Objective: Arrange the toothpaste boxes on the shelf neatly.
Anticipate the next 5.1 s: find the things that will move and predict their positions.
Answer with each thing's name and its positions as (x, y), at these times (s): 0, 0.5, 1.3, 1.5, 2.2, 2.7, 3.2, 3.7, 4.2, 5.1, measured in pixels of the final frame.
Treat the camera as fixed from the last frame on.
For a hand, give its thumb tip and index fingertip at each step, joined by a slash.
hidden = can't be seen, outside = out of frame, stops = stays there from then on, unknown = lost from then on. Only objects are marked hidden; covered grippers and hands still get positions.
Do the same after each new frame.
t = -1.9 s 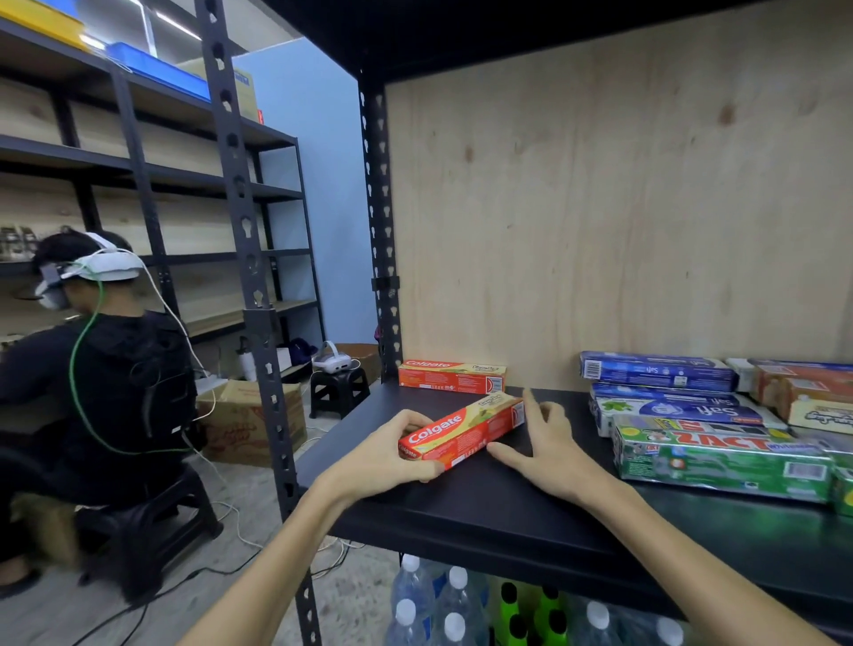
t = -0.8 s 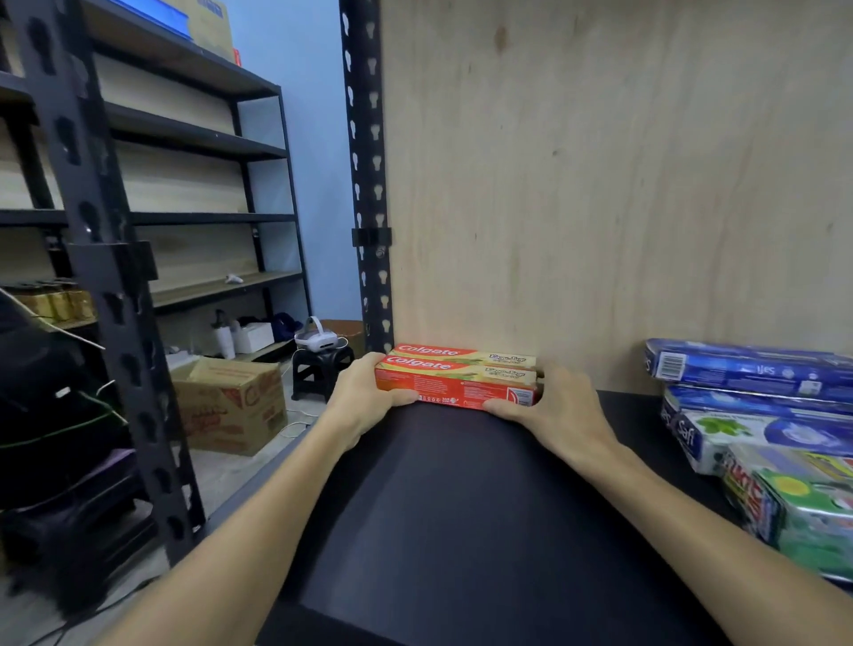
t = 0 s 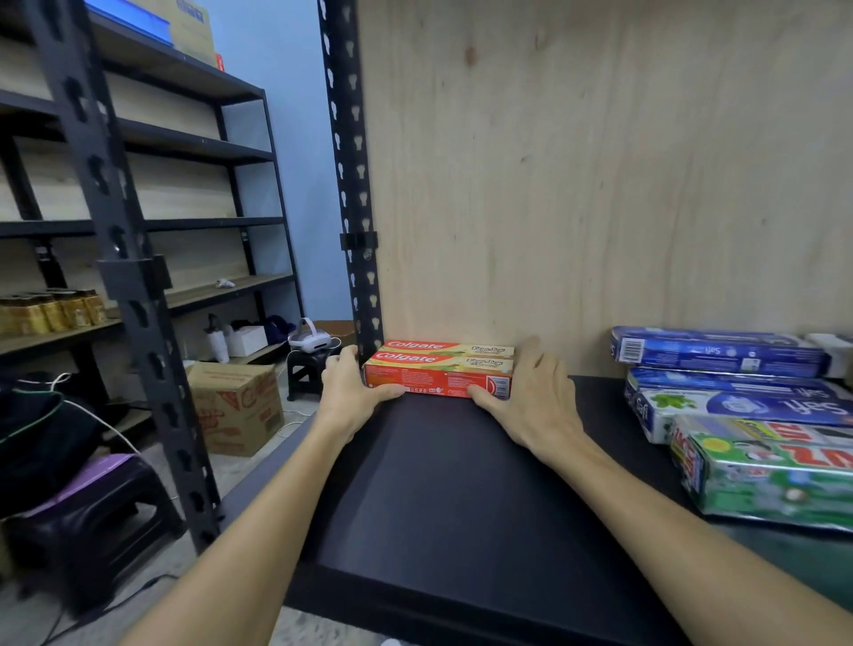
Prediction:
red and yellow Colgate toothpaste box: outside outside outside outside (849, 395) (852, 397) (702, 359) (526, 385) (486, 440) (446, 449)
left hand: (420, 385)/(365, 352) (439, 414)/(391, 365) (725, 431)/(666, 380) outside/(790, 375) outside outside (818, 354)/(749, 316) (514, 415)/(456, 382) (443, 451)/(401, 434) (530, 578)/(462, 482)
right hand: (471, 384)/(523, 353) (511, 425)/(553, 384) (815, 441)/outside outside outside outside outside (709, 471)/(729, 388) (612, 527)/(624, 467) (557, 473)/(488, 537)

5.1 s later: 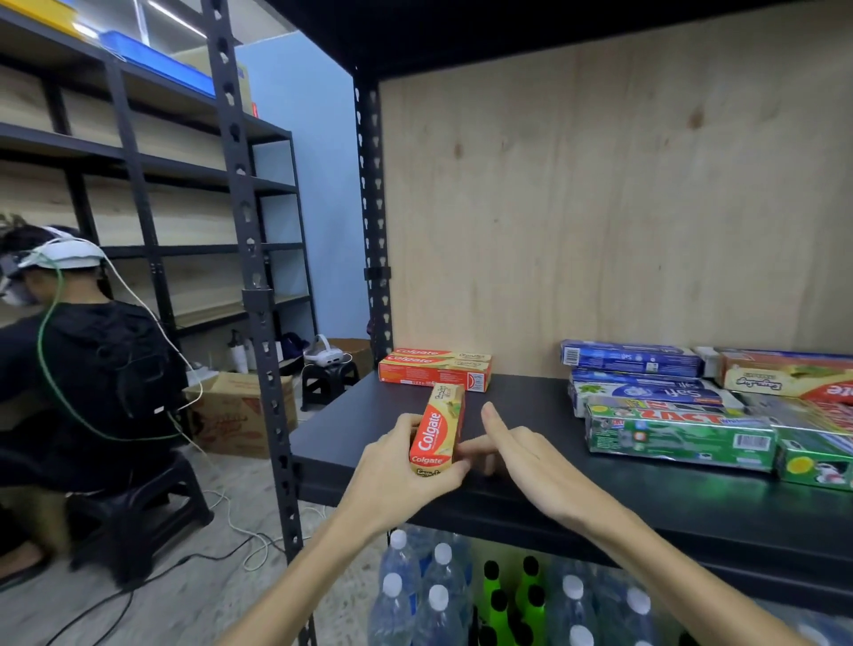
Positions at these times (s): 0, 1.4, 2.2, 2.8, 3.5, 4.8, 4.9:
red and yellow Colgate toothpaste box: (437, 426) (427, 380) stops
red and yellow Colgate toothpaste box: (793, 377) (793, 377) (793, 377) (793, 377) (793, 377) (688, 365) (657, 372)
left hand: (471, 464)/(439, 423) (398, 385)/(385, 365) (401, 386)/(380, 363) (449, 386)/(422, 347) (733, 385)/(700, 361) (664, 370)/(633, 346) (633, 379)/(602, 358)
right hand: (486, 407)/(452, 450) (448, 387)/(463, 375) (444, 388)/(468, 373) (488, 391)/(520, 366) (807, 392)/(836, 367) (789, 404)/(807, 357) (753, 409)/(768, 359)

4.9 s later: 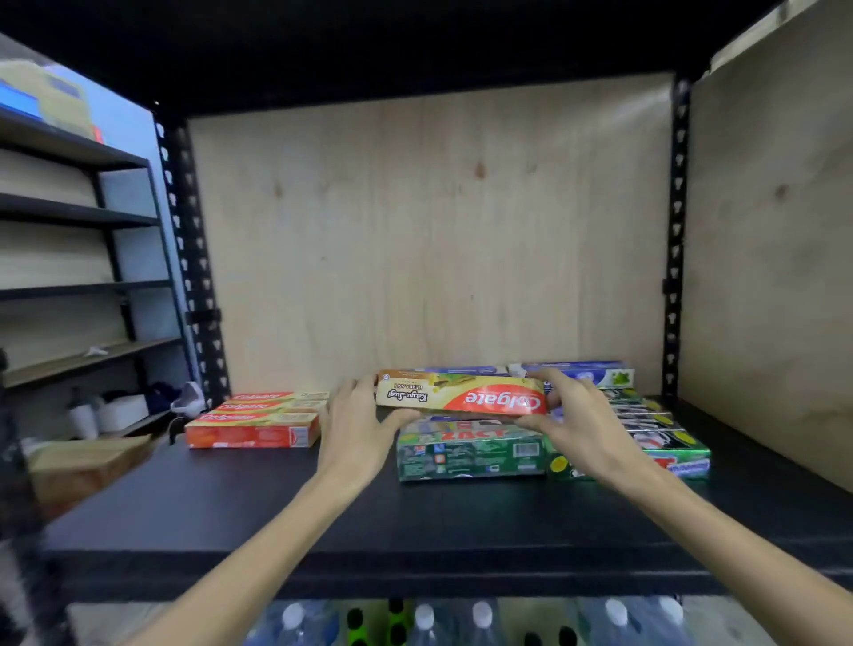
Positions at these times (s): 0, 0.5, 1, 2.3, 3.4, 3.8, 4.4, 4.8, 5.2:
red and yellow Colgate toothpaste box: (461, 394) (355, 445) (281, 494) (248, 474) (246, 446) stops
left hand: (420, 406)/(399, 389) (295, 463)/(277, 451) (216, 492)/(180, 486) (168, 507)/(174, 467) (203, 457)/(186, 427) (204, 457)/(190, 430) (205, 456)/(192, 426) (204, 455)/(191, 426) (213, 459)/(178, 414)
right hand: (518, 420)/(531, 374) (401, 468)/(421, 419) (307, 508)/(340, 484) (282, 475)/(315, 432) (267, 459)/(294, 422) stops

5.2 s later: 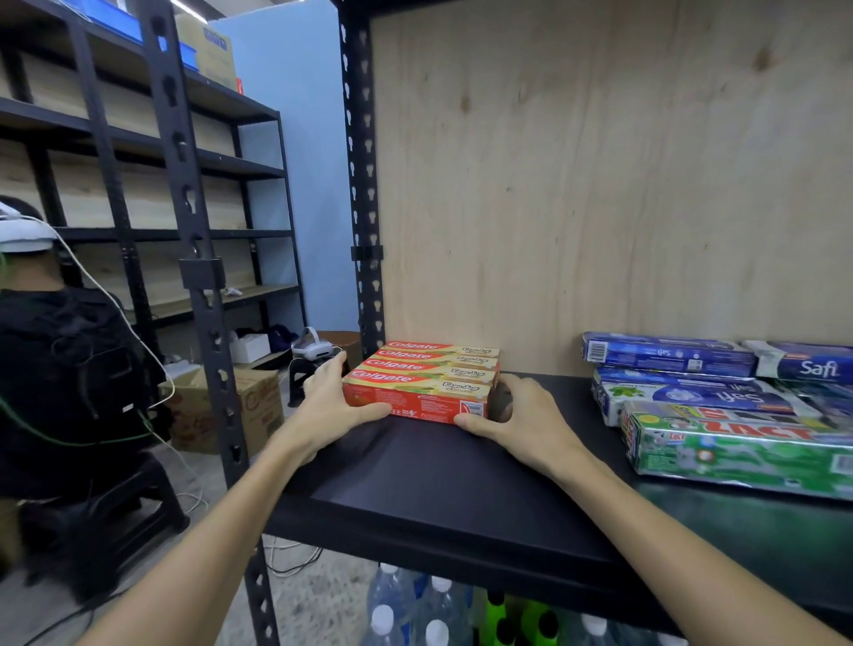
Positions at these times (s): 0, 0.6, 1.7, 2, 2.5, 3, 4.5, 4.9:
blue Safi toothpaste box: (668, 354) (668, 354) (668, 354) (668, 354) (692, 355) (723, 355) (701, 356) (660, 369)
blue Safi toothpaste box: (693, 397) (693, 397) (693, 397) (693, 397) (720, 400) (758, 401) stops
left hand: (394, 406)/(350, 353) (532, 437)/(485, 372) (676, 362)/(627, 311) (672, 374)/(619, 324) (698, 376)/(640, 327) (732, 376)/(661, 309) (650, 343)/(641, 341) (593, 332)/(597, 361)
right hand: (457, 415)/(477, 381) (563, 426)/(586, 378) (801, 392)/(816, 316) (810, 398)/(816, 327) (842, 402)/(846, 334) outside (787, 374)/(780, 335) (734, 356)/(733, 340)

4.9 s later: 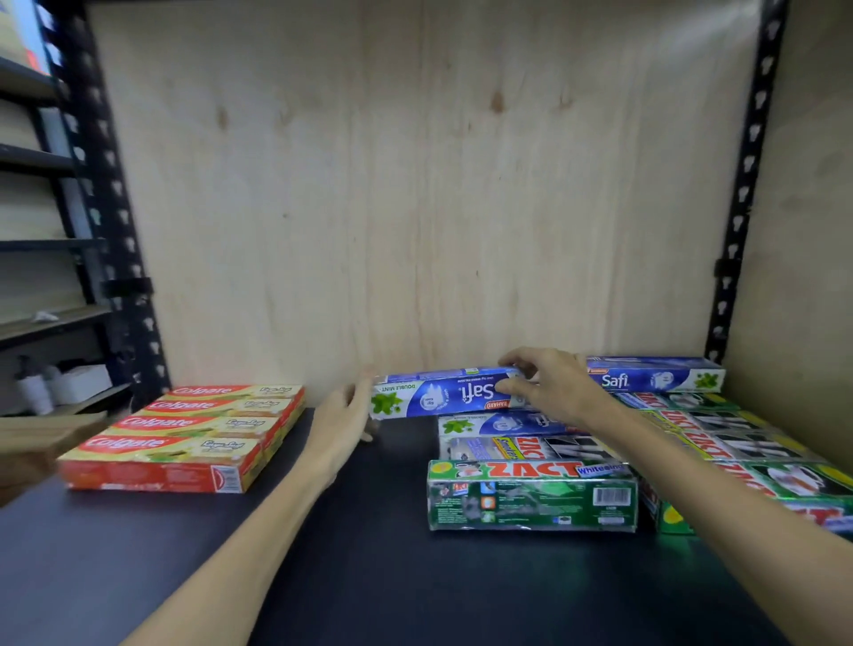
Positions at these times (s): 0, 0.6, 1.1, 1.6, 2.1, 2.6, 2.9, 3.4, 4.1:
blue Safi toothpaste box: (446, 394) (445, 385) (368, 520) outside outside (201, 624) (289, 442) (353, 387) (349, 401)
left hand: (370, 368)/(384, 395) (381, 369)/(374, 368) (271, 455)/(266, 470) (153, 595)/(146, 598) outside/(229, 594) (167, 616)/(178, 536) (253, 440)/(252, 400) (324, 398)/(318, 378) (325, 406)/(313, 380)
right hand: (497, 380)/(501, 362) (500, 416)/(508, 368) (460, 518)/(467, 440) outside/(383, 608) outside (344, 566)/(367, 500) (380, 434)/(406, 400) (408, 397)/(422, 375) (411, 405)/(430, 384)

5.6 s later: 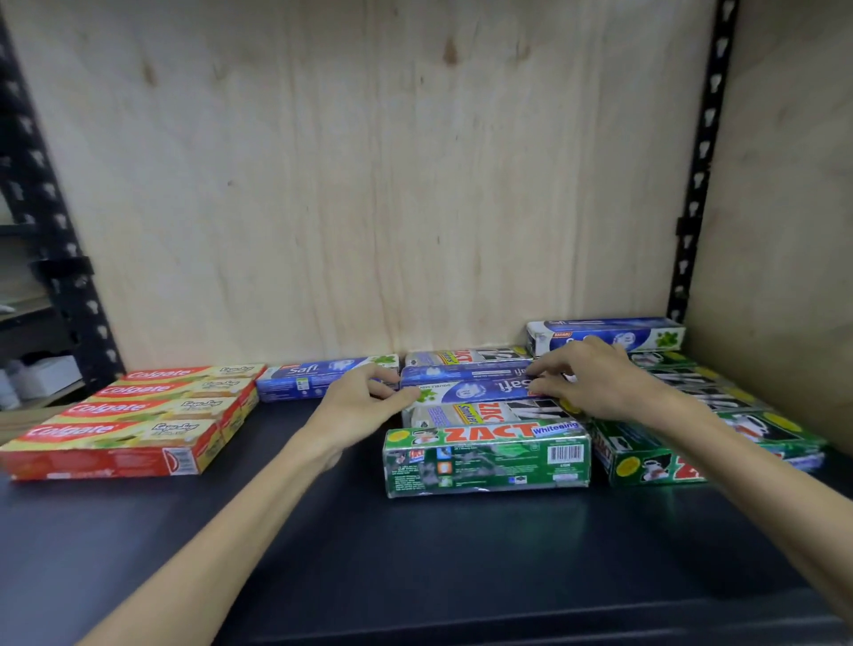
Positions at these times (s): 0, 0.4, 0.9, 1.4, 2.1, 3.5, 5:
blue Safi toothpaste box: (477, 392) (472, 390) (438, 377) (255, 503) (222, 581) (319, 376) (327, 393)
left hand: (420, 388)/(402, 380) (414, 404)/(403, 384) (352, 371)/(355, 348) (99, 504)/(128, 478) outside/(226, 575) (254, 381)/(256, 355) (275, 401)/(265, 369)
right hand: (528, 380)/(527, 369) (526, 385)/(515, 367) (494, 353)/(483, 336) (319, 483)/(335, 437) (300, 559)/(261, 610) (356, 386)/(370, 356) (359, 399)/(378, 362)

